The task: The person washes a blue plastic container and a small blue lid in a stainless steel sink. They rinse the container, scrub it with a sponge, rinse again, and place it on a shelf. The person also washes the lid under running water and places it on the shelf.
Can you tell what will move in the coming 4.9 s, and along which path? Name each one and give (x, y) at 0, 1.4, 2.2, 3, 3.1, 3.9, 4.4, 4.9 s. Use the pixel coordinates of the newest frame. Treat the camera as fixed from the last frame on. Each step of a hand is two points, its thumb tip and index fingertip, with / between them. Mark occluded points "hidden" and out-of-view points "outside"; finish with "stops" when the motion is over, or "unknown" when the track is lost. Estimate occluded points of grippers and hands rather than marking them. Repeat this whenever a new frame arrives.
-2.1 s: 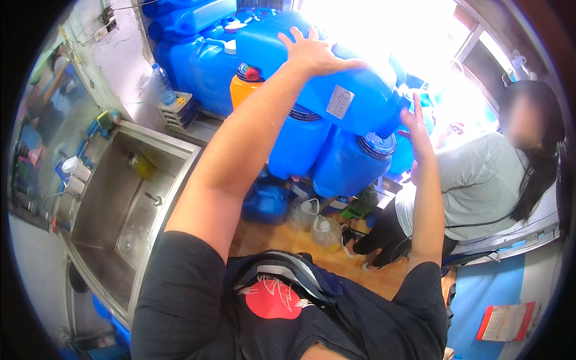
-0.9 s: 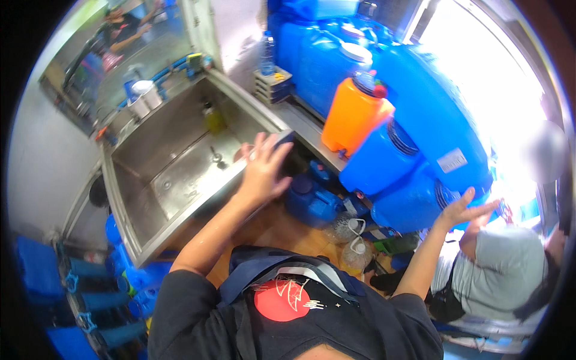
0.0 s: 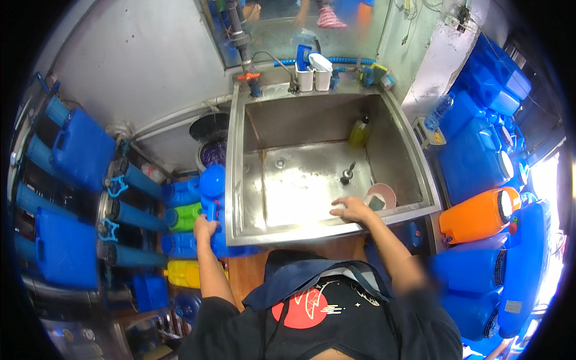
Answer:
blue jerrycan with red spigot: (218, 209) (306, 119) (329, 146) (312, 143) (312, 144) (321, 150) (319, 147) (321, 139)
yellow and green sponge: (376, 203) (376, 203) (376, 203) (376, 203) (376, 203) (376, 203) (376, 203) (372, 219)
left hand: (218, 223)/(206, 215) (268, 144)/(256, 132) (310, 172)/(301, 158) (269, 150)/(264, 155) (269, 150)/(263, 156) (304, 170)/(287, 150) (301, 167)/(291, 159) (301, 165)/(293, 159)
right hand: (333, 214)/(336, 206) (362, 163)/(355, 153) (309, 130)/(316, 111) (321, 127)/(318, 118) (321, 127)/(318, 118) (306, 129)/(310, 124) (366, 180)/(367, 183) (377, 227)/(370, 225)

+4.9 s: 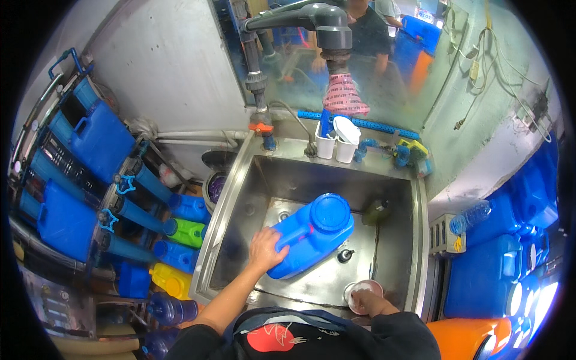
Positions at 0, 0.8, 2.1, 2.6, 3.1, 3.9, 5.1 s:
blue jerrycan with red spigot: (309, 236) (306, 240) (304, 238) (305, 238) (303, 236) (297, 238) (293, 241)
yellow and green sponge: (359, 299) (362, 271) (283, 232) (306, 246) (302, 251) (317, 248) (349, 214)
left hand: (286, 247)/(280, 237) (274, 231)/(269, 225) (259, 224)/(273, 227) (283, 236)/(277, 226) (290, 248)/(276, 223) (289, 239)/(288, 223) (284, 240)/(284, 229)
right hand: (360, 309)/(355, 303) (364, 270)/(353, 260) (285, 247)/(280, 237) (303, 270)/(299, 252) (300, 288)/(292, 256) (316, 258)/(308, 248) (345, 217)/(353, 206)

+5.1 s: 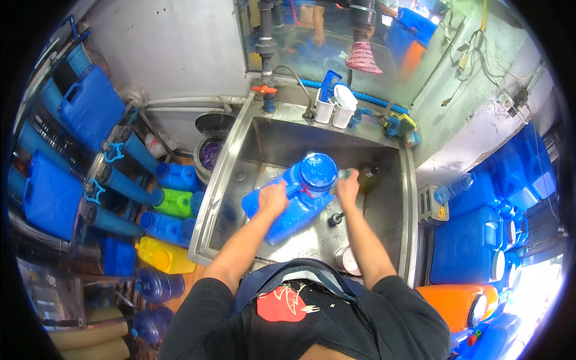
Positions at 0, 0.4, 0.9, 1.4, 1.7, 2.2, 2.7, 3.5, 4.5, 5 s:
blue jerrycan with red spigot: (291, 200) (291, 197) (292, 204) (290, 197) (293, 194) (294, 188) (292, 189) (284, 194) (284, 198) (280, 199)
yellow and green sponge: (344, 175) (321, 151) (294, 170) (335, 166) (304, 201) (323, 219) (346, 193) (325, 199) (345, 268) (322, 245)
left hand: (282, 198)/(282, 187) (288, 194)/(304, 173) (292, 201)/(309, 182) (288, 198)/(296, 173) (296, 197)/(287, 186) (310, 175)/(308, 174) (309, 180)/(309, 181) (294, 189)/(294, 191) (255, 194)/(253, 193) (250, 192)/(248, 193)
right hand: (340, 178)/(347, 168) (328, 162)/(322, 152) (300, 173)/(294, 171) (334, 162)/(336, 164) (309, 192)/(308, 195) (329, 223)/(324, 211) (346, 195)/(340, 188) (331, 208)/(325, 201) (348, 267)/(346, 265) (325, 251)/(320, 246)

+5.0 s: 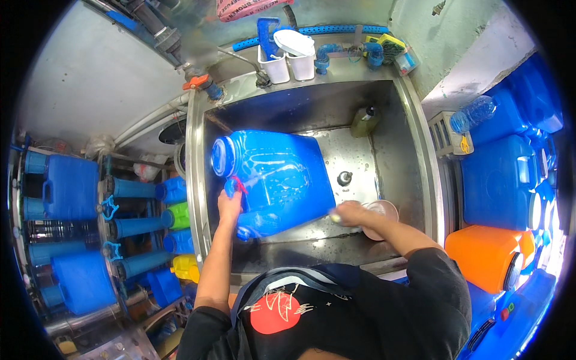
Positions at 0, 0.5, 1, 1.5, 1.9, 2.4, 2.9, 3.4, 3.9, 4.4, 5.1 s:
blue jerrycan with red spigot: (274, 184) (271, 184) (271, 184) (274, 183) (275, 186) (278, 182) (291, 191) (286, 194) (286, 194) (288, 182) (278, 174)
yellow and green sponge: (336, 216) (300, 140) (301, 155) (300, 208) (243, 141) (319, 201) (308, 140) (335, 151) (347, 149) (324, 134) (315, 182)
left hand: (238, 191)/(237, 192) (237, 195)/(233, 195) (235, 192)/(226, 190) (235, 190)/(223, 181) (237, 192)/(233, 192) (252, 192)/(249, 185) (260, 222)/(259, 213) (254, 234)/(254, 230) (253, 231)/(254, 225) (276, 187)/(274, 178) (276, 163)/(265, 161)
right hand: (340, 222)/(335, 217) (294, 149)/(298, 137) (295, 172)/(294, 161) (294, 223)/(292, 211) (246, 156)/(240, 147) (306, 206)/(312, 191) (295, 148)/(288, 141) (321, 160)/(314, 152) (346, 151)/(344, 143) (323, 128)/(319, 126) (312, 165)/(306, 166)

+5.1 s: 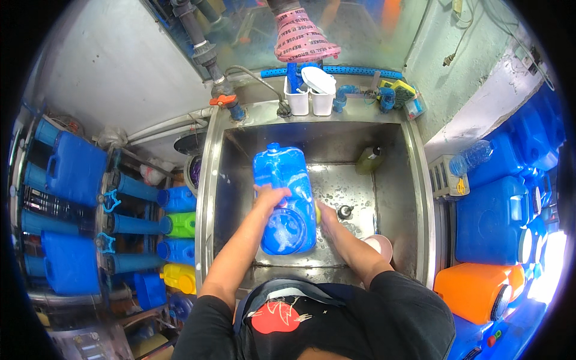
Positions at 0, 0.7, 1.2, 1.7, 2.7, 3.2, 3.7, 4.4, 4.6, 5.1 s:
blue jerrycan with red spigot: (284, 200) (277, 218) (277, 223) (279, 225) (287, 223) (298, 213) (296, 216) (306, 210) (302, 213) (288, 205)
yellow and green sponge: (318, 212) (314, 242) (290, 234) (253, 181) (305, 178) (297, 176) (314, 162) (279, 197) (296, 170) (255, 205)
left hand: (285, 189)/(274, 186) (253, 215)/(252, 214) (247, 218)/(244, 220) (246, 214)/(239, 219) (260, 217)/(256, 213) (266, 235)/(262, 220) (266, 236)/(263, 223) (283, 219)/(274, 200) (279, 230)/(269, 207) (252, 226)/(253, 218)
right hand: (316, 196)/(311, 196) (311, 253)/(308, 242) (291, 248)/(285, 241) (260, 195)/(254, 185) (302, 190)/(301, 178) (298, 188)/(292, 179) (311, 166)/(306, 162) (277, 233)/(266, 224) (305, 178)/(296, 171) (264, 220)/(252, 214)

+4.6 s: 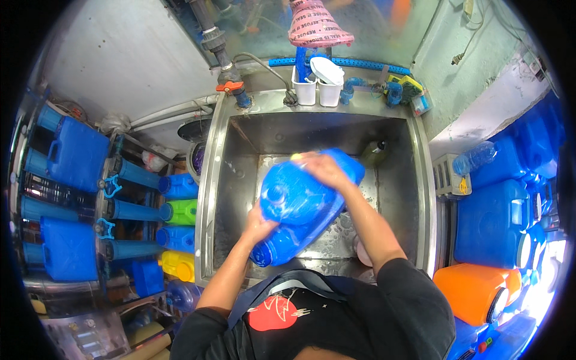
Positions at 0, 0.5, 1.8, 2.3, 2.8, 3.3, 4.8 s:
blue jerrycan with red spigot: (304, 202) (290, 195) (281, 200) (290, 202) (291, 206) (288, 208) (278, 224)
yellow and green sponge: (301, 159) (258, 193) (318, 187) (311, 176) (326, 162) (311, 213) (324, 220)
left hand: (281, 218)/(272, 195) (254, 214)/(255, 206) (256, 215)/(254, 214) (269, 237)/(272, 236) (275, 242)/(267, 239) (274, 238)/(275, 211) (275, 234)/(259, 206)
right hand: (309, 168)/(300, 161) (266, 208)/(255, 201) (318, 199)/(314, 193) (310, 185)/(304, 180) (315, 170)/(311, 162) (317, 224)/(305, 220) (324, 208)/(322, 213)

